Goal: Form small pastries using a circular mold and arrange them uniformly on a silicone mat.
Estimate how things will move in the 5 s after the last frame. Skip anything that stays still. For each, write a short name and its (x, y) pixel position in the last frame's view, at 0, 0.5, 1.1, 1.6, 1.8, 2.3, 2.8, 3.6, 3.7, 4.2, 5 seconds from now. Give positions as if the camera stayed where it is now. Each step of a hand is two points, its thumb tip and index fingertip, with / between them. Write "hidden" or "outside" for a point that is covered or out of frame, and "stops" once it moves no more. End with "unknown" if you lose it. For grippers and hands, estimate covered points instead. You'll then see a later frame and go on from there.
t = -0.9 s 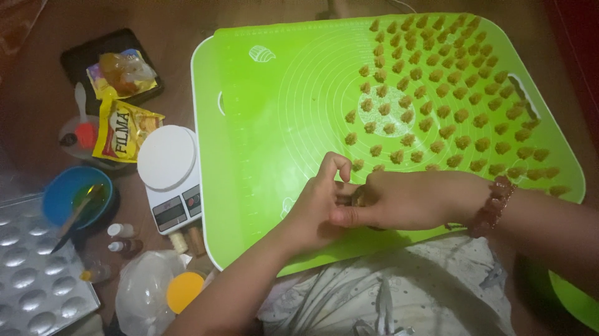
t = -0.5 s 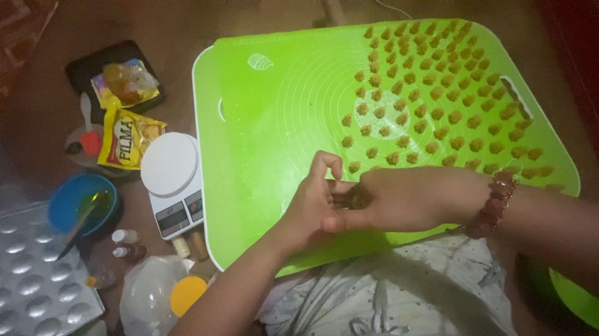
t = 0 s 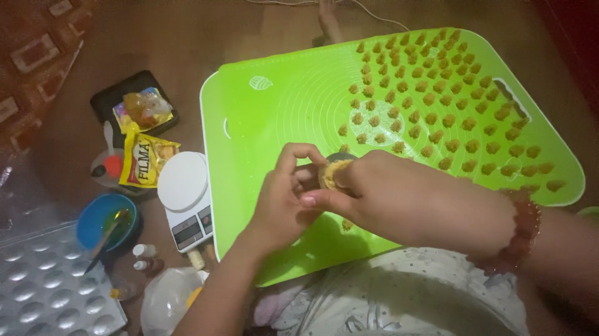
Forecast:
round metal pastry mold filled with dough: (337, 173) (351, 150) (355, 156) (343, 158) (347, 163) (348, 172) (347, 173) (337, 168) stops
left hand: (339, 194)/(323, 165) (352, 178)/(327, 151) (362, 174)/(346, 138) (350, 176)/(339, 145) (353, 179)/(340, 149) (355, 186)/(341, 161) (357, 189)/(343, 164) (348, 182)/(335, 161) (351, 183)/(336, 161) (348, 184)/(334, 162) (345, 179)/(334, 161)
right hand: (303, 200)/(353, 224) (342, 174)/(347, 184) (357, 194)/(355, 170) (351, 194)/(347, 164) (343, 203)/(344, 178) (338, 190)/(355, 198) (332, 186)/(346, 197) (317, 179)/(346, 204) (317, 179)/(343, 201) (313, 182)/(334, 196) (309, 184)/(347, 204)

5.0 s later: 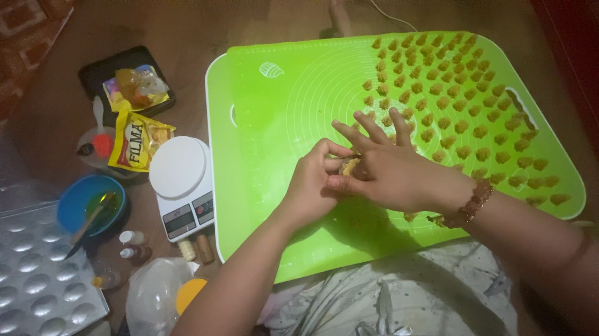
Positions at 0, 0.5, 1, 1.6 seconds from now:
right hand: (326, 184)/(360, 206) (329, 184)/(372, 208) (333, 185)/(380, 211) (340, 191)/(346, 183)

